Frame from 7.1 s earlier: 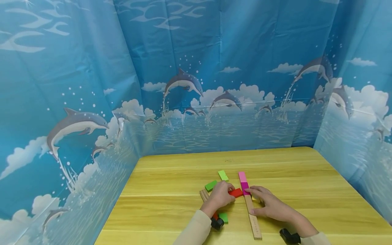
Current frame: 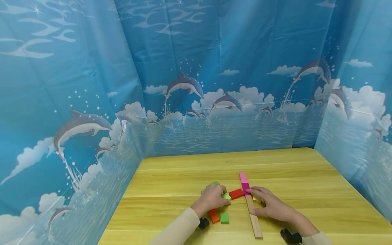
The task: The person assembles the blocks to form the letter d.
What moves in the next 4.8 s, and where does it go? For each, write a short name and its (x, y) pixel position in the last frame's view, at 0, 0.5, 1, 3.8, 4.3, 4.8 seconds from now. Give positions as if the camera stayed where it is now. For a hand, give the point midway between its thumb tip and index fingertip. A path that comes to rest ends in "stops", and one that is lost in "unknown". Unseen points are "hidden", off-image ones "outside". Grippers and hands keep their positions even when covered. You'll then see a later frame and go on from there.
green rectangular block: (214, 184) (214, 184) (214, 184) hidden (215, 188) (214, 194)

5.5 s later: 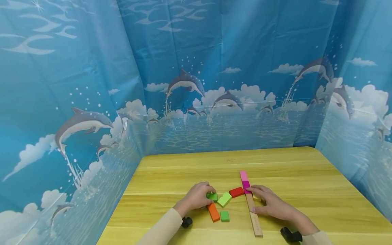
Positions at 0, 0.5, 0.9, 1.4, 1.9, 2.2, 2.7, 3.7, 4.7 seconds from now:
green rectangular block: (213, 197) (212, 200) (213, 204) (216, 205) (216, 211) (216, 213) (217, 213) (216, 215) hidden
left hand: (224, 198) (222, 202) (224, 205) (228, 206) (229, 207) (229, 207) (230, 206) (231, 203) unknown

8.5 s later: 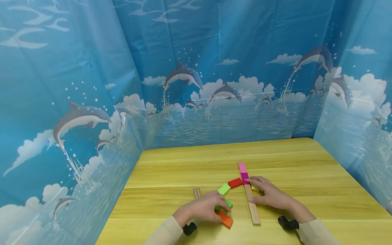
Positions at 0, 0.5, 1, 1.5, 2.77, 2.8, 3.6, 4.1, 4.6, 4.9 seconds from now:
striped natural wood block: (197, 194) (197, 194) (197, 194) (198, 195) (197, 196) (197, 196) (200, 196) (204, 196) (209, 196) (214, 198)
left hand: (235, 217) (226, 205) (214, 198) (211, 198) (209, 199) (209, 199) (212, 198) (215, 196) (222, 197) (226, 200)

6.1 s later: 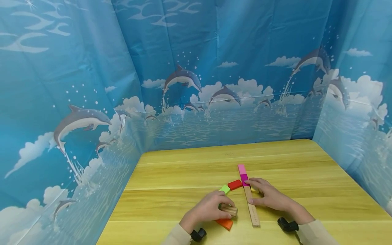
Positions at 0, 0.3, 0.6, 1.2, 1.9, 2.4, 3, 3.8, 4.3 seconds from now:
striped natural wood block: (230, 210) (233, 214) (237, 217) (241, 219) (243, 221) (242, 225) (242, 228) (241, 230) (240, 231)
left hand: (243, 212) (247, 216) (250, 219) (254, 221) (254, 222) (252, 225) (252, 228) (251, 230) (246, 216)

